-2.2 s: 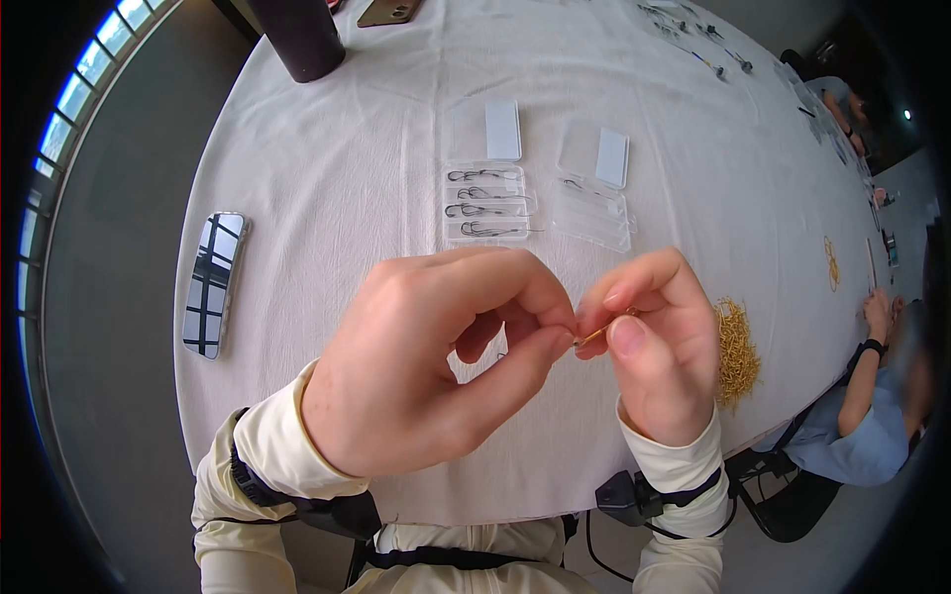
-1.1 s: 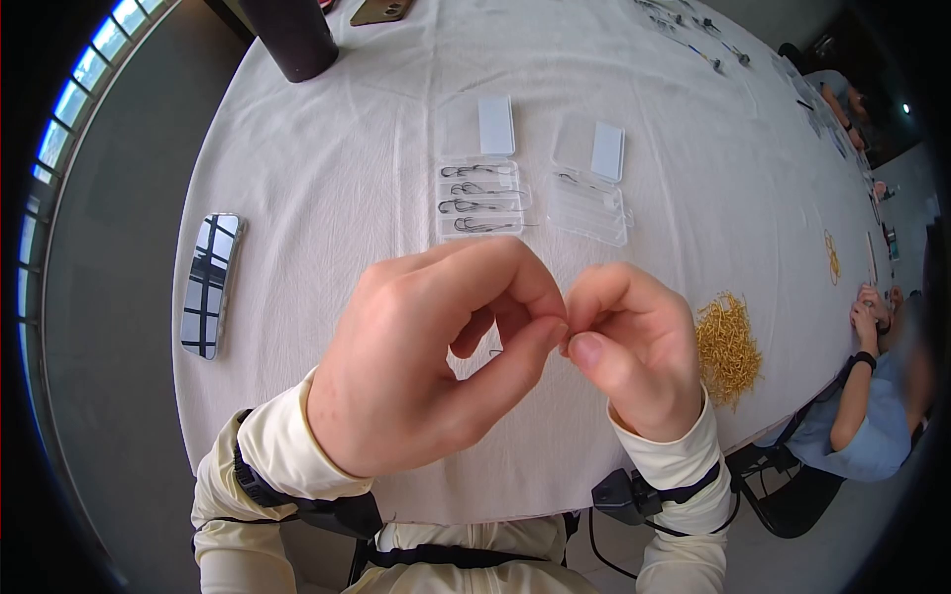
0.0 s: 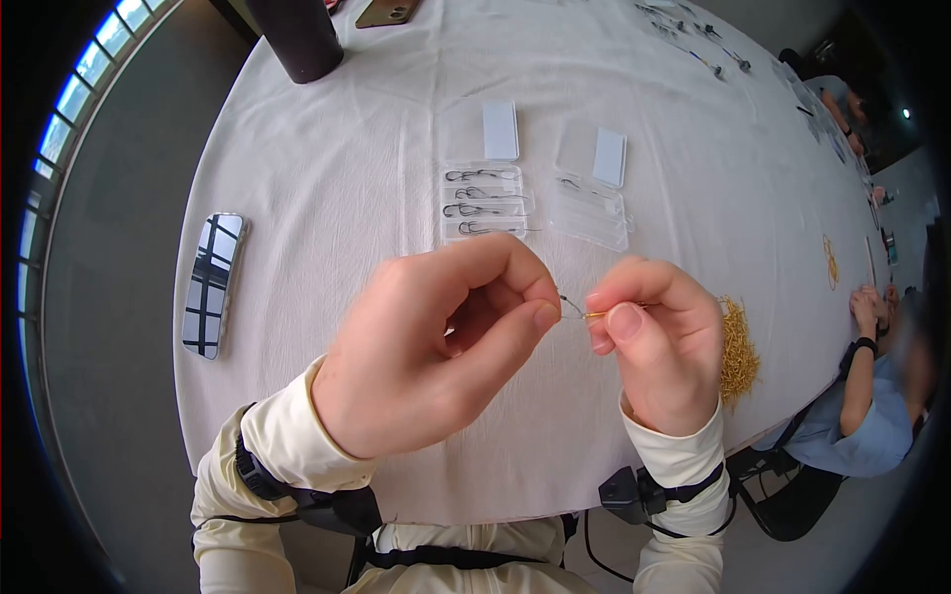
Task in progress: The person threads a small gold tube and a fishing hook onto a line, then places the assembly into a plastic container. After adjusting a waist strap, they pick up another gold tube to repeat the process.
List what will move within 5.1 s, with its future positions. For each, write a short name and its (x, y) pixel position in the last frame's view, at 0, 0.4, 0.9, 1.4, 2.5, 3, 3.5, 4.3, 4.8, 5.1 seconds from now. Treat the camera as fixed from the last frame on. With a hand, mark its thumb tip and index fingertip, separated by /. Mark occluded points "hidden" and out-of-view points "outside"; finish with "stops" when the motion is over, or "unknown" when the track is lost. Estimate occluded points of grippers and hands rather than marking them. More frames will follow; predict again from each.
gold snap swivel: (594, 315) (591, 312) (594, 317) (594, 313) (598, 305) (600, 306) (602, 309) (786, 276) hidden hidden
black fishing hook with line: (566, 300) (549, 327) (516, 353) (574, 325) (582, 315) (577, 322) (578, 329) (748, 270) hidden hidden
left hand: (532, 313)/(529, 315) (560, 349)/(565, 343) (566, 352)/(547, 363) (556, 342)/(540, 359) (554, 336)/(572, 343) (560, 339)/(564, 353) unknown
right hand: (610, 313)/(592, 300) (610, 298)/(589, 293) (615, 302)/(587, 304) (623, 277)/(592, 301) (610, 275)/(599, 296) (613, 278)/(601, 299) (613, 280)/(602, 302) (798, 287)/(798, 268) (844, 351)/(854, 340) (814, 305)/(824, 295)

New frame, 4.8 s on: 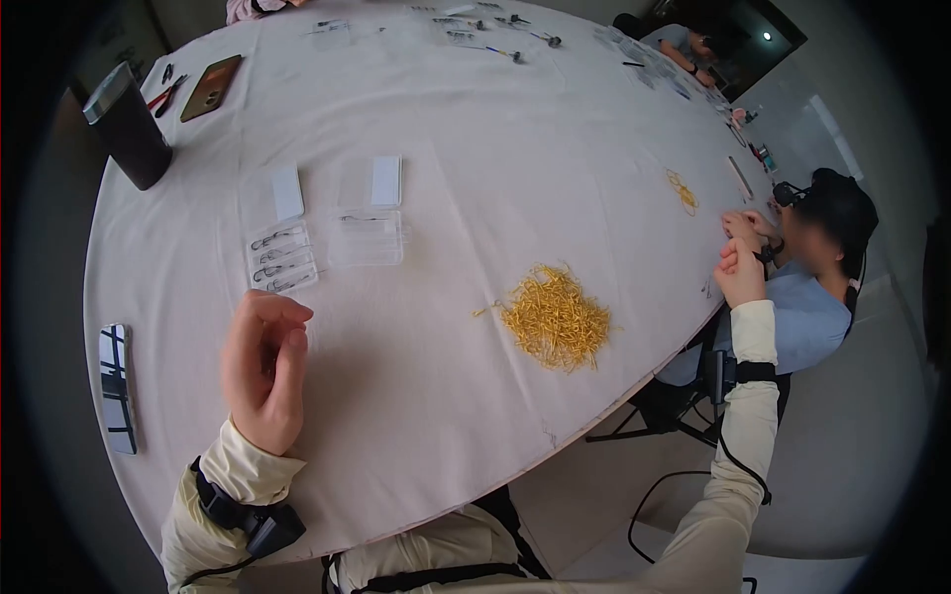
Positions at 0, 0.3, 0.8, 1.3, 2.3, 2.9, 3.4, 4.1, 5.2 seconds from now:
clear plastic hinged box: (369, 211) (369, 211) (369, 211) (369, 211) (360, 203) (356, 233) (356, 238) (351, 230) (351, 230)
left hand: (291, 336)/(299, 324) (254, 320)/(256, 309) (207, 274)/(209, 260) (219, 269)/(220, 257) (272, 312)/(271, 311) (320, 358)/(310, 346) (321, 361)/(309, 349) (324, 333)/(322, 328) (315, 374)/(314, 364)
right hand: (719, 268)/(727, 254) (671, 238)/(679, 225) (613, 238)/(614, 228) (465, 294)/(464, 290) (388, 218)/(383, 203) (390, 236)/(378, 233) (369, 252)/(372, 243) (396, 235)/(398, 228) (392, 584)/(377, 559)

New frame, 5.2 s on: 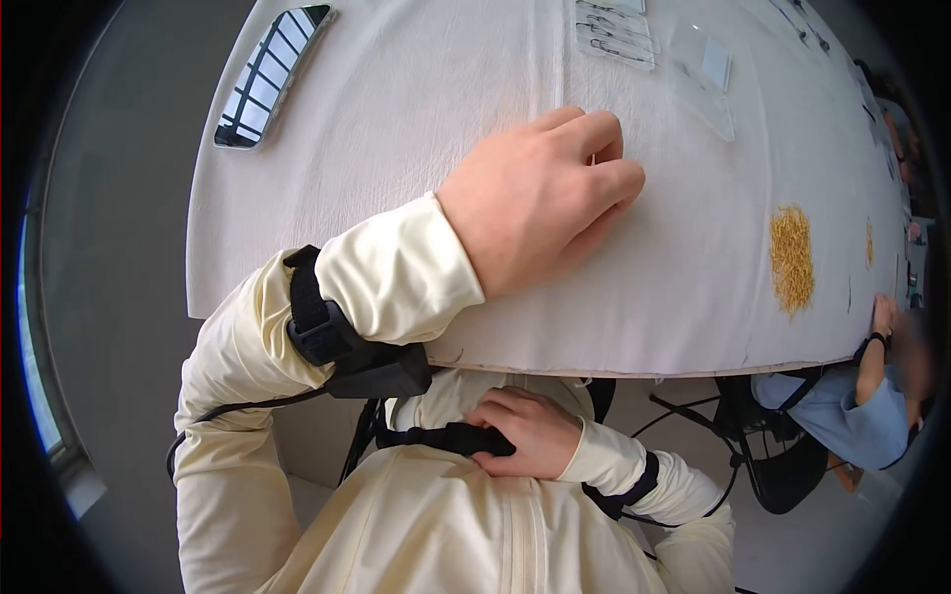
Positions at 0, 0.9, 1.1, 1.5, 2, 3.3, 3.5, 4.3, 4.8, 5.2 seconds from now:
left hand: (602, 193)/(616, 181) (394, 440)/(398, 420) (399, 443)/(404, 426) (403, 445)/(405, 430) (401, 449)/(395, 438) (411, 441)/(413, 417) (408, 435)/(414, 414) (395, 432)/(400, 422) (410, 426)/(413, 414) (420, 418)/(425, 408)
right hand: (481, 459)/(478, 424) (459, 449)/(453, 415) (464, 448)/(458, 413) (465, 452)/(458, 415) (459, 453)/(453, 418) (449, 429)/(458, 425) (444, 427)/(456, 424) (438, 428)/(439, 420) (451, 438)/(448, 415) (459, 435)/(458, 414)

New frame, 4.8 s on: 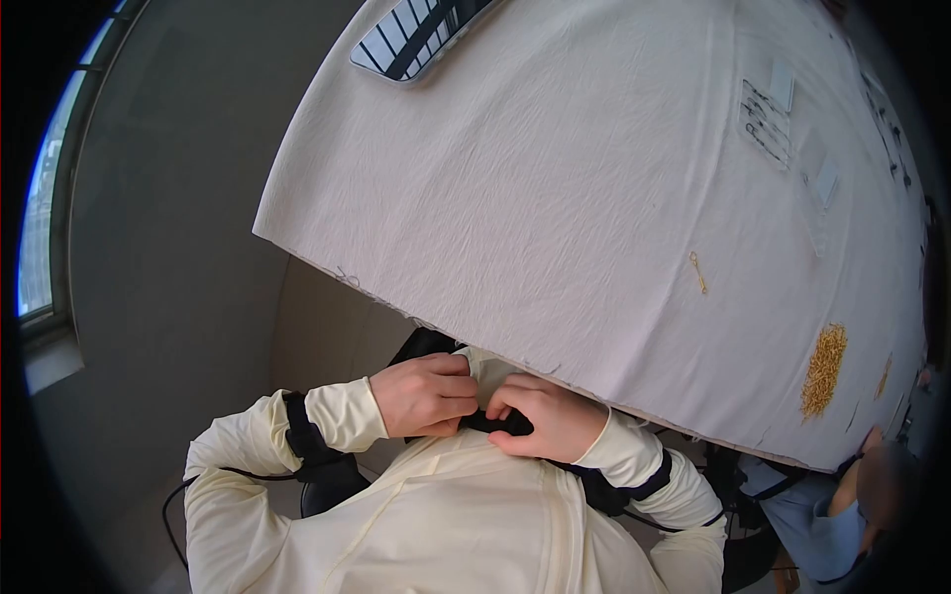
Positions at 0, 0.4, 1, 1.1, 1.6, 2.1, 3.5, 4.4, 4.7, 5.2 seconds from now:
left hand: (455, 419)/(464, 409) (470, 414)/(479, 406) (464, 438)/(480, 415) (465, 438)/(481, 421) (486, 413)/(494, 399) (476, 412)/(496, 401) (439, 433)/(450, 416) (436, 439)/(444, 416) (456, 436)/(468, 412) (638, 445)/(654, 434)
right hand: (494, 442)/(497, 419) (505, 441)/(507, 421) (572, 486)/(576, 457) (574, 484)/(575, 458) (569, 475)/(572, 457) (582, 452)/(592, 443) (480, 439)/(488, 436) (531, 456)/(533, 422) (550, 463)/(555, 431) (818, 444)/(824, 438)

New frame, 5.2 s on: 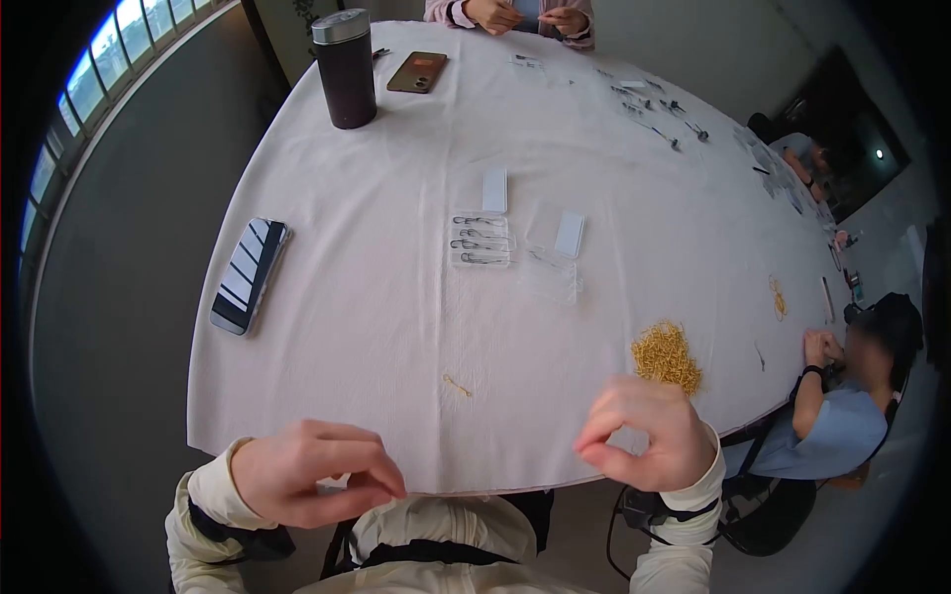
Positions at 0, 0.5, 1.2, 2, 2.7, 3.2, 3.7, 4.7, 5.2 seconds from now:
gold snap swivel: (458, 386) (458, 386) (458, 386) (458, 386) (458, 386) (458, 386) (458, 386) (483, 336) (496, 309)
black fishing hook with line: (538, 254) (538, 254) (536, 256) (576, 262) (482, 315) (503, 307) (507, 316) (514, 334) (512, 308)
left hand: (382, 495)/(396, 490) (401, 264)/(413, 261) (405, 265)/(415, 263) (412, 267)/(425, 264) (497, 317)/(497, 309) (497, 316)/(487, 303) (499, 326)/(475, 290) (478, 349)/(472, 344) (484, 305)/(494, 306)
right hand: (583, 449)/(588, 441) (599, 262)/(590, 255) (575, 265)/(575, 259) (588, 255)/(591, 251) (521, 310)/(522, 298) (516, 307)/(513, 295) (507, 311)/(498, 311) (518, 318)/(522, 297) (518, 308)/(536, 285)

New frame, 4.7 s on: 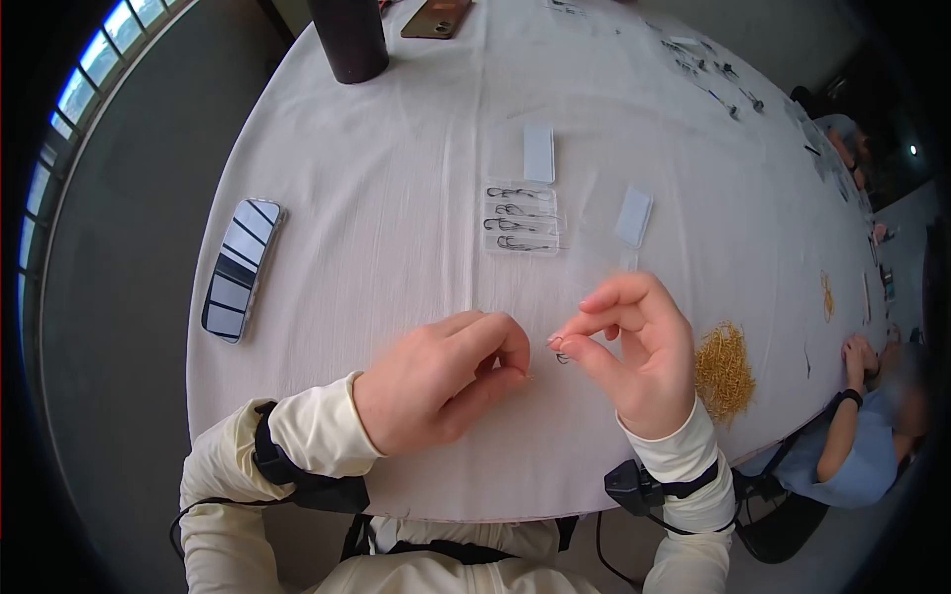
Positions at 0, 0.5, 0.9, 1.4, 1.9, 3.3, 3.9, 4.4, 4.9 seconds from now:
gold snap swivel: (523, 345) (537, 313) (539, 311) (543, 324) hidden hidden (546, 335) (539, 333) (518, 304)
black fishing hook with line: (562, 355) (560, 318) (554, 318) hidden hidden hidden (547, 347) (535, 351) (522, 327)
left hand: (512, 379)/(505, 370) (525, 320)/(537, 320) (523, 323)/(536, 322) (527, 339)/(526, 322) (517, 329)/(526, 315) (516, 340)/(519, 333) (524, 338)/(525, 329) (526, 326)/(532, 332) (503, 281)/(516, 300)
right hand: (571, 339)/(578, 311) (570, 323)/(600, 295) (565, 322)/(588, 295) (555, 336)/(551, 316) (550, 341)/(549, 321) (556, 335)/(562, 327) (567, 333)/(571, 331) (557, 337)/(563, 330) (555, 338)/(555, 322)

